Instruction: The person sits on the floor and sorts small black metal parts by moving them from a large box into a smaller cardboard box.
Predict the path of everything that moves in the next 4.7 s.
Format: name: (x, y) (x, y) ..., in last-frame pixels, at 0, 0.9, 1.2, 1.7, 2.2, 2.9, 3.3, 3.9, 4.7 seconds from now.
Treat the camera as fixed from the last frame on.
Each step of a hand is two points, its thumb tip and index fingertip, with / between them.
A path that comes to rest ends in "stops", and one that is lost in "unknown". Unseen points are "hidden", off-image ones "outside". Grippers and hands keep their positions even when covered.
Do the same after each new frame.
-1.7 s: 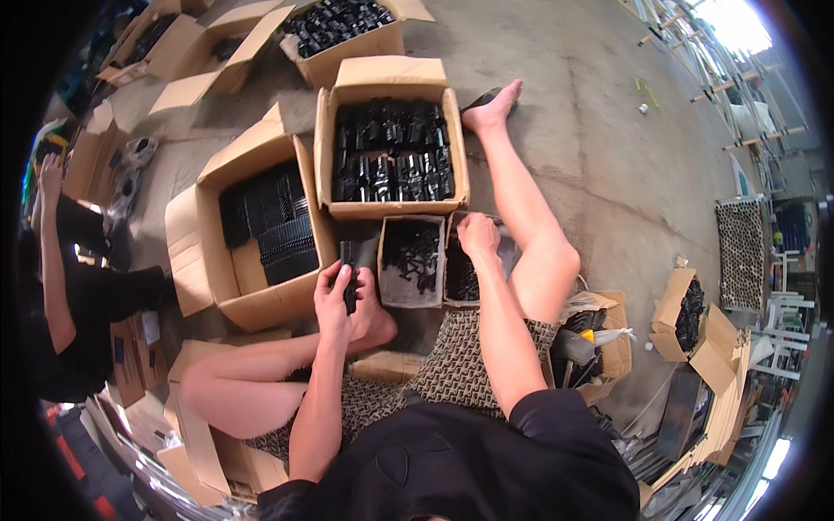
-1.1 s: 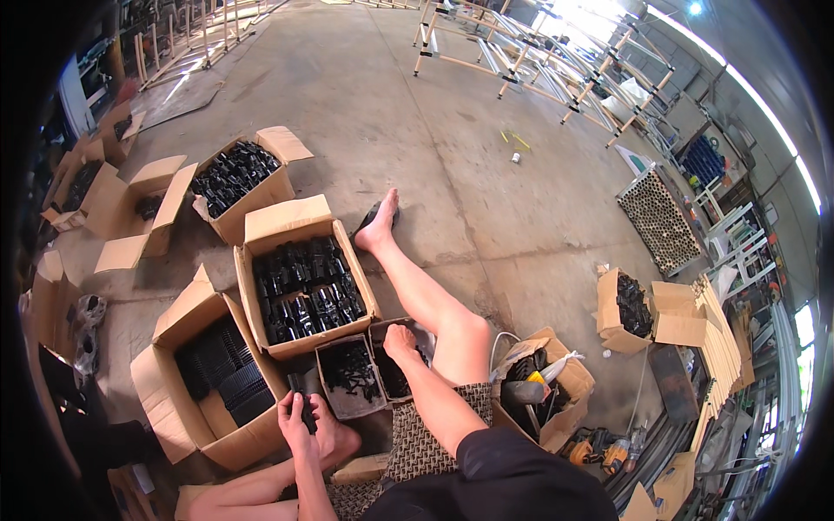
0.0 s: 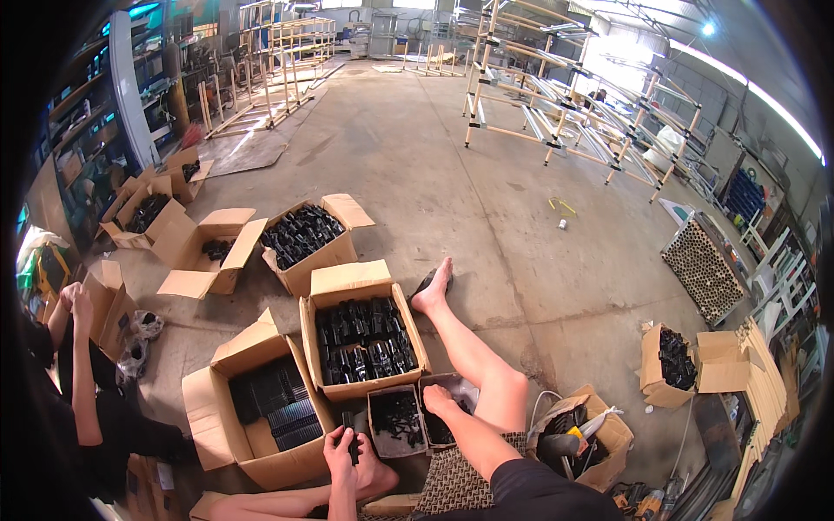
black metal pipe clamp: (351, 436) (354, 428) (354, 426) (350, 424) (350, 423) (353, 426) (352, 425) (350, 425) (359, 420)
left hand: (348, 431)/(344, 427) (354, 426)/(350, 423) (353, 425)/(349, 421) (350, 426)/(346, 422) (350, 426)/(345, 422) (353, 429)/(348, 425) (351, 430)/(348, 425) (350, 430)/(346, 426) (369, 437)/(354, 422)
right hand: (430, 397)/(429, 399) (384, 419)/(379, 414) (364, 421)/(363, 415) (362, 422)/(359, 416) (360, 422)/(362, 420) (361, 420)/(366, 420) (361, 425)/(367, 428) (359, 423)/(364, 424) (358, 426)/(358, 431)

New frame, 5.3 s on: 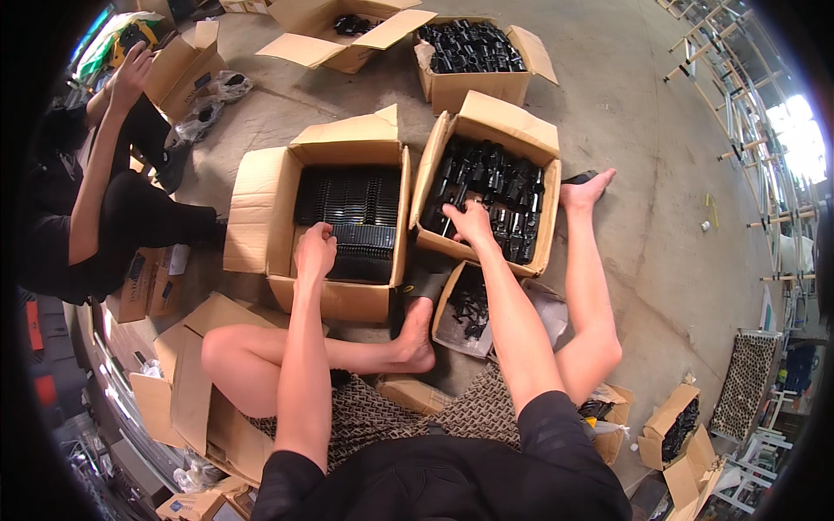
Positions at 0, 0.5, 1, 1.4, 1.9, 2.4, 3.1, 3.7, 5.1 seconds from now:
black metal pipe clamp: (455, 215) (475, 220) stops
black metal pipe clamp: hidden hidden hidden (322, 248) (357, 242) (417, 304) (422, 306) (420, 307) (436, 295)
left hand: (332, 239)/(328, 229) (329, 248)/(327, 246) (324, 245)/(321, 243) (323, 247)/(313, 244) (364, 245)/(368, 231) (417, 305)/(422, 287) (423, 317)/(417, 290) (425, 318)/(418, 290) (429, 309)/(432, 286)
right hand: (446, 208)/(457, 217) (479, 232)/(479, 228) (480, 294)/(482, 294) (480, 290)/(479, 294) (457, 281)/(458, 277) (436, 290)/(432, 305) (458, 290)/(451, 288) (438, 306)/(438, 287) (448, 292)/(441, 281)

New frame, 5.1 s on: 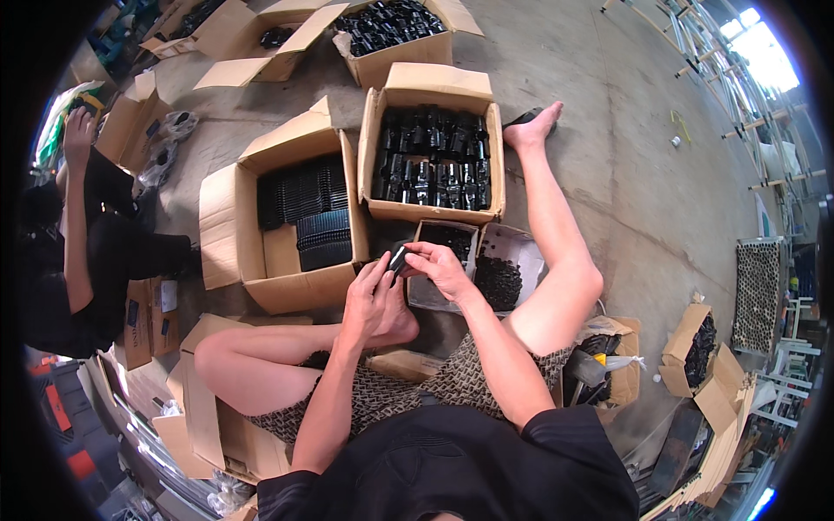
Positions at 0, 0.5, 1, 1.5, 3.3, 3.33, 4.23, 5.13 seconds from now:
black metal pipe clamp: (396, 262) (392, 280) (390, 279) (391, 265) (395, 275) (395, 275) (401, 298) (405, 269)
left hand: (391, 276)/(388, 253) (384, 270)/(394, 267) (382, 269)/(393, 267) (387, 266)/(387, 254) (388, 272)/(390, 263) (388, 272)/(390, 262) (407, 285)/(406, 271) (409, 284)/(395, 271)
right hand: (408, 256)/(400, 248) (503, 244)/(505, 242) (492, 236)/(495, 234) (403, 265)/(401, 258) (399, 269)/(407, 272) (399, 269)/(407, 272) (405, 266)/(406, 268) (438, 286)/(438, 277)

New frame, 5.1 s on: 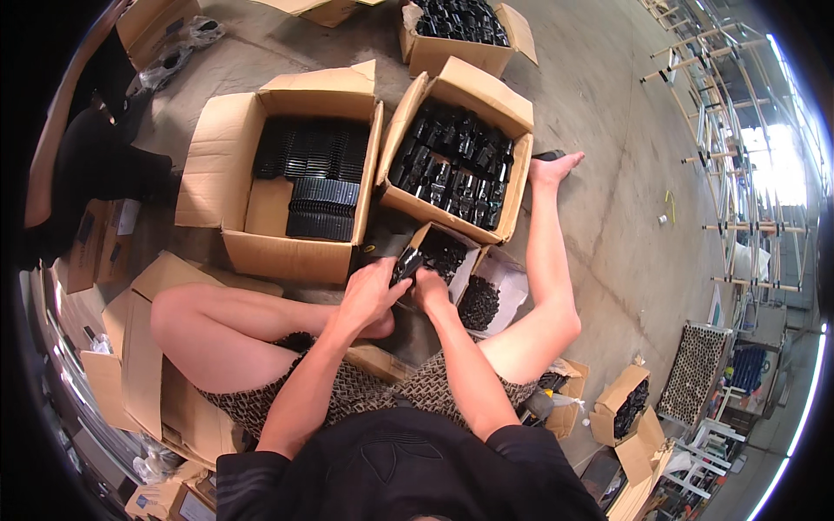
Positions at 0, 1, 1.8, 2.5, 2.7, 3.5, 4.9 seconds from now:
black metal pipe clamp: (407, 266) (407, 281) (386, 274) (391, 256) (392, 251) (382, 261) (398, 248)
left hand: (408, 282)/(394, 264) (395, 294)/(398, 272) (387, 282)/(388, 260) (389, 266)/(388, 248) (388, 261)/(385, 244) (385, 260)/(379, 251) (399, 252)/(392, 247)
right hand: (417, 287)/(420, 278) (422, 261)/(425, 254) (396, 272)/(399, 262) (406, 254)/(395, 253) (405, 256)/(396, 250) (409, 256)/(407, 257) (486, 260)/(485, 258)

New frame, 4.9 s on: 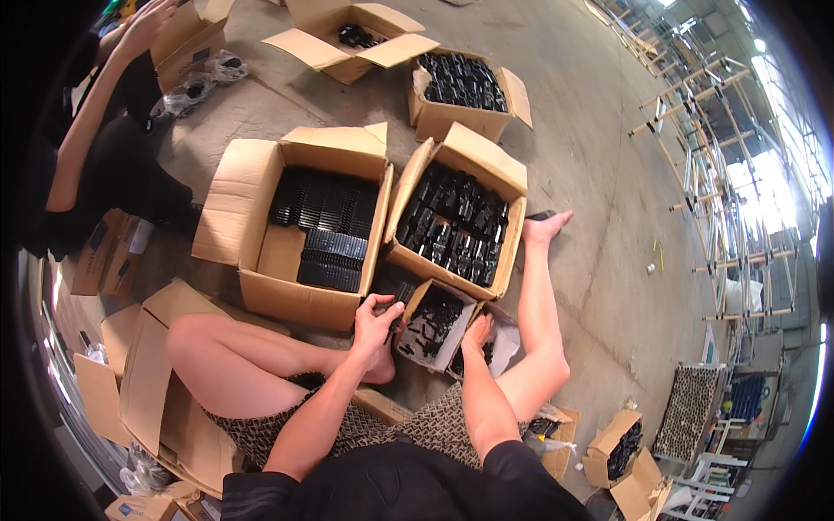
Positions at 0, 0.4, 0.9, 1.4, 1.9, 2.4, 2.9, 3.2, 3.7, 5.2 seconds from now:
black metal pipe clamp: (400, 301) (398, 300) (391, 307) (389, 312) (399, 309) (400, 303) (401, 296) (399, 297) (400, 302) (428, 305)
left hand: (401, 305)/(395, 300) (398, 304)/(392, 298) (391, 303)/(384, 298) (390, 306)/(384, 300) (397, 303)/(393, 299) (396, 300)/(391, 292) (397, 303)/(392, 294) (397, 305)/(391, 295) (398, 308)/(392, 299) (411, 316)/(416, 297)
right hand: (480, 315)/(479, 313) (476, 312)/(473, 312) (472, 309)/(467, 307) (472, 308)/(465, 312) (483, 306)/(486, 304) (417, 303)/(419, 295) (410, 305)/(412, 298) (409, 304)/(409, 301) (408, 303)/(409, 307) (424, 300)/(417, 303)

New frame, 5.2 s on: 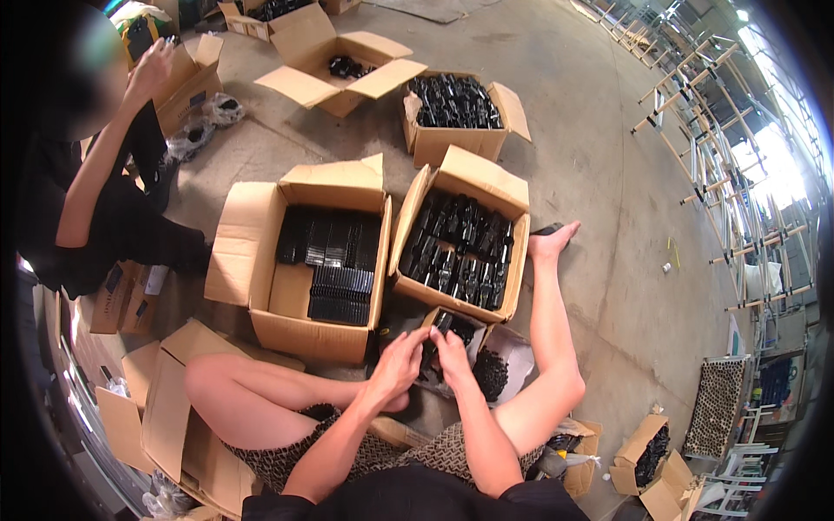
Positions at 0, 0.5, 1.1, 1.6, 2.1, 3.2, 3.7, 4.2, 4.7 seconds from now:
black metal pipe clamp: (437, 333) (461, 268) (460, 270) (456, 271) (463, 276) stops
black metal pipe clamp: hidden hidden hidden (286, 284) (369, 301) (407, 345) stops
left hand: (419, 346)/(422, 328) (329, 269)/(330, 262) (304, 292)/(302, 291) (290, 281)/(281, 281) (364, 299)/(363, 288) (407, 356)/(401, 336) (404, 355)/(398, 330) (404, 354)/(397, 324) (403, 345)/(398, 326)
right hand: (433, 328)/(427, 331) (457, 273)/(470, 276) (456, 275)/(457, 279) (452, 281)/(454, 282) (399, 299)/(386, 292) (429, 339)/(426, 340) (425, 337)/(424, 330) (404, 336)/(411, 332) (425, 330)/(411, 317)

